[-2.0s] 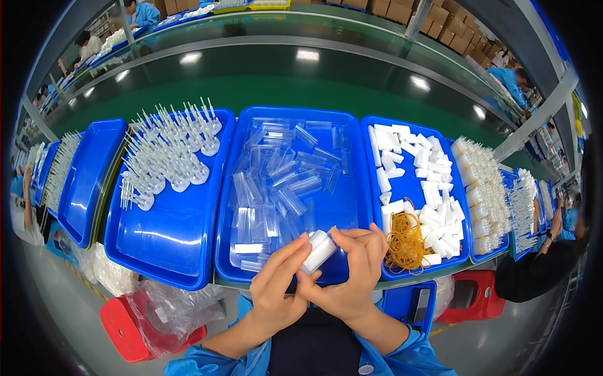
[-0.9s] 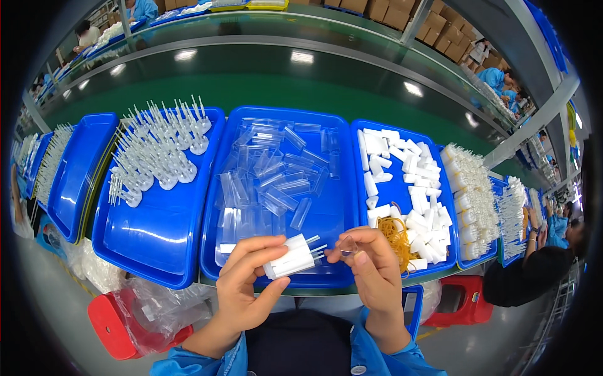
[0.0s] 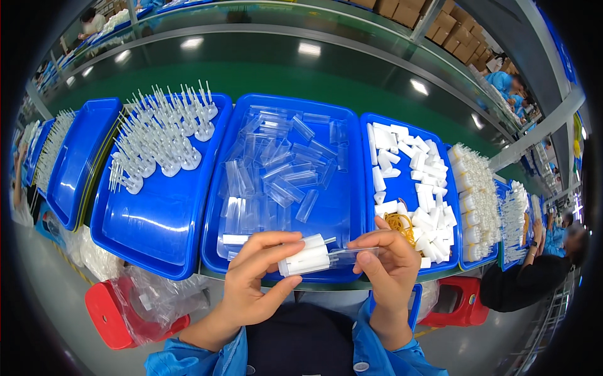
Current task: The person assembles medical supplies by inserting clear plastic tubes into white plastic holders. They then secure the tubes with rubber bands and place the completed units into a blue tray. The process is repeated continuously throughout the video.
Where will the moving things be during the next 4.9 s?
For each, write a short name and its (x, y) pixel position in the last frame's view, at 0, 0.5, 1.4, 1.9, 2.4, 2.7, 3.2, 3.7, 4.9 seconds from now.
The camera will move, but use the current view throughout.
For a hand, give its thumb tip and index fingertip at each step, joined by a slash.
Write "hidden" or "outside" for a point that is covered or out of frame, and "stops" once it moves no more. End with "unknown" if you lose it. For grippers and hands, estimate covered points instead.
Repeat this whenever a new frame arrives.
white pronged holder with inserts: (305, 257) (307, 259) (307, 252) (310, 248) (228, 214) (247, 225) (274, 241) (292, 252) (297, 252)
clear plastic tube: (353, 255) (352, 257) (339, 244) (314, 250) hidden hidden hidden hidden hidden
clear plastic tube: hidden hidden hidden hidden hidden (301, 220) (348, 224) (341, 249) (338, 247)
left hand: (300, 277)/(303, 243) (299, 279)/(305, 250) (300, 273)/(304, 248) (310, 266)/(294, 232) (236, 235)/(211, 199) (248, 248)/(234, 209) (275, 264)/(269, 231) (290, 274)/(289, 240) (291, 271)/(301, 249)
right hand: (359, 255)/(362, 244) (354, 256)/(360, 248) (336, 249)/(353, 229) (290, 267)/(331, 223) (303, 248)/(293, 229) (300, 244)/(301, 233) (371, 232)/(370, 226) (364, 245)/(358, 236) (350, 242)/(348, 231)

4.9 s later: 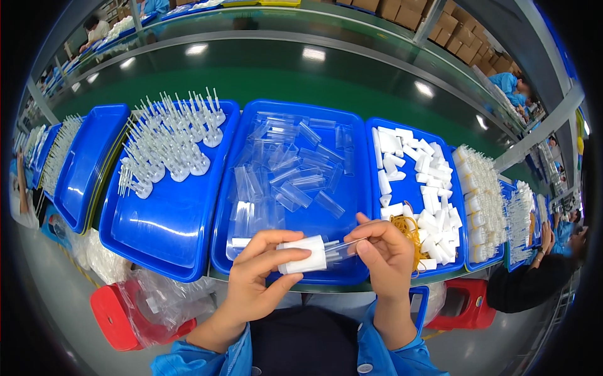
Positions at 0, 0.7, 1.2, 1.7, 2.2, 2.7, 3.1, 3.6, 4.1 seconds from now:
white pronged holder with inserts: (304, 255) (307, 248) (316, 242) (261, 228) (288, 244) (301, 253) (302, 254) (301, 251) (301, 247)
clear plastic tube: (345, 249) (344, 234) (320, 242) hidden hidden hidden hidden hidden hidden
clear plastic tube: (329, 204) (329, 204) (329, 204) (321, 216) (360, 243) (359, 238) (347, 255) (344, 253) (338, 240)
left hand: (299, 273)/(309, 252) (304, 267)/(301, 237) (313, 260)/(304, 233) (262, 251)/(249, 222) (289, 266)/(279, 235) (298, 274)/(296, 246) (298, 276)/(297, 246) (298, 271)/(303, 250) (300, 267)/(303, 244)
right hand: (356, 244)/(355, 234) (332, 252)/(360, 214) (302, 264)/(336, 225) (330, 235)/(336, 224) (357, 256)/(363, 235) (371, 248)/(371, 228) (361, 261)/(355, 242) (355, 258)/(352, 240) (346, 245)/(354, 220)

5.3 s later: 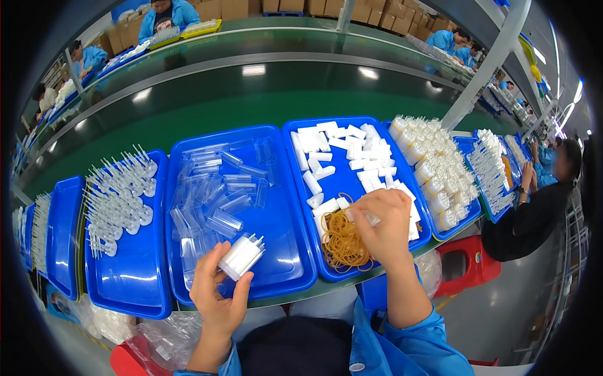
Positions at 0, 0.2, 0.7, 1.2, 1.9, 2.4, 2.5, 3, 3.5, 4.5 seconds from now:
white pronged holder with inserts: (241, 258) (243, 259) (241, 260) (251, 279) (228, 287) (247, 290) (249, 290) (252, 283) (259, 286) (291, 268)
yellow rubber band: (351, 212) (356, 202) (382, 197) (322, 250) (261, 291) (257, 287) (259, 287) (266, 277) (271, 283) (305, 256)
left hand: (249, 273)/(221, 245) (249, 275)/(226, 247) (246, 275)/(227, 248) (242, 290)/(240, 259) (199, 297)/(224, 262) (259, 303)/(241, 294) (259, 303)/(244, 296) (261, 294)/(247, 284) (265, 304)/(246, 280) (298, 286)/(234, 250)
right hand: (355, 213)/(358, 213) (364, 200)/(364, 200) (394, 182)/(392, 187) (321, 255)/(301, 229) (327, 309)/(298, 326) (281, 304)/(261, 258) (283, 305)/(261, 260) (266, 305)/(265, 253) (301, 294)/(284, 256) (303, 275)/(292, 233)

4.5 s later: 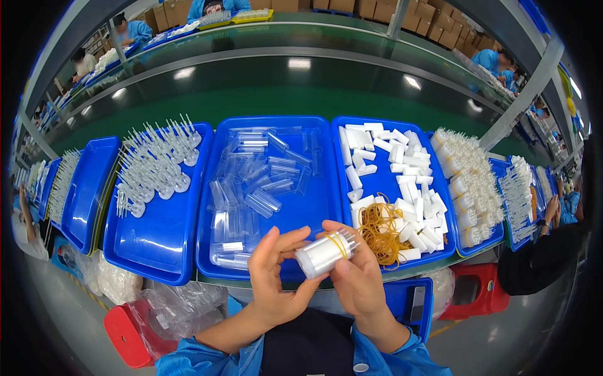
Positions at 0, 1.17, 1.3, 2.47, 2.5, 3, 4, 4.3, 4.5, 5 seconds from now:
white pronged holder with inserts: (324, 254) (496, 232) (491, 228) (487, 218) (487, 218) (487, 218) (489, 223) (491, 230) (486, 229) hidden
left hand: (324, 274)/(274, 227) (294, 280)/(274, 242) (291, 282)/(273, 246) (294, 283)/(292, 256) (294, 283)/(293, 256) (292, 284)/(292, 258) (293, 285)/(296, 260) (294, 286)/(297, 261) (296, 284)/(297, 260) (213, 240)/(206, 229)
right hand: (333, 263)/(329, 222) (489, 237)/(503, 225) (483, 235)/(494, 219) (478, 230)/(489, 221) (478, 230)/(489, 221) (478, 233)/(481, 231) (479, 226)/(498, 223) (485, 235)/(496, 227) (479, 238)/(492, 224) (489, 243)/(503, 226)

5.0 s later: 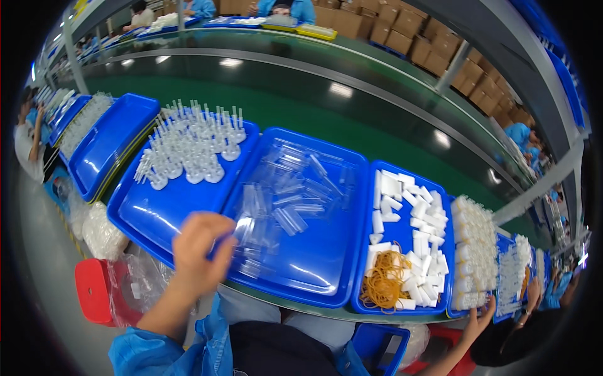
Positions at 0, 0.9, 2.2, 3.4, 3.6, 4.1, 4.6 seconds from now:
white pronged holder: hidden (179, 182) (305, 283) (321, 301) (318, 297) (314, 286) (316, 292)
white wedge insert: hidden (426, 257) (369, 282) (329, 305) (324, 300) (319, 294) (321, 298)
white wedge insert: hidden hidden hidden hidden hidden (424, 262) (376, 286)
left hand: (234, 239)/(231, 227) (161, 195)/(162, 171) (293, 301)/(301, 266) (311, 314)/(325, 285) (301, 309)/(311, 281) (300, 303)/(308, 268) (302, 306)/(306, 278)
right hand: (475, 309)/(492, 296) (422, 262)/(430, 256) (377, 291)/(379, 286) (337, 313)/(342, 309) (392, 289)/(397, 280) (424, 271)/(431, 265) (381, 294)/(385, 290)

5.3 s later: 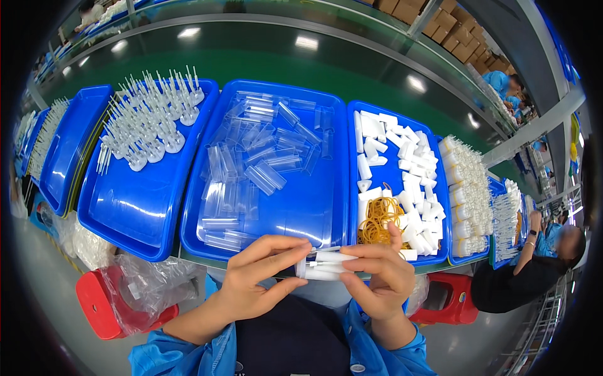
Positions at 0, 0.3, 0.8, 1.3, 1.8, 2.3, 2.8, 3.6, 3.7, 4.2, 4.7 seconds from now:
white pronged holder: (313, 264) (312, 267) (308, 253) (300, 243) (303, 249) (302, 251) (306, 254) (306, 251) stops
white wedge insert: hidden hidden hidden (420, 189) (372, 226) (346, 244) (327, 248) hidden hidden hidden hidden
white wedge insert: hidden hidden hidden hidden hidden hidden hidden (405, 183) (412, 176) (356, 229) (355, 241)
left hand: (303, 281)/(311, 247) (305, 282)/(312, 251) (291, 271)/(293, 242) (286, 262)/(284, 226) (290, 268)/(289, 235) (287, 267)/(290, 236) (292, 269)/(298, 236) (290, 269)/(291, 242) stops
right hand: (340, 273)/(346, 268) (328, 277)/(331, 261) (399, 205)/(398, 199) (417, 197)/(421, 187) (376, 231)/(378, 217) (356, 254)/(357, 241) (336, 262)/(344, 250) (401, 190)/(406, 180) (409, 184)/(412, 173) (366, 236)/(364, 226) (358, 249)/(358, 233)

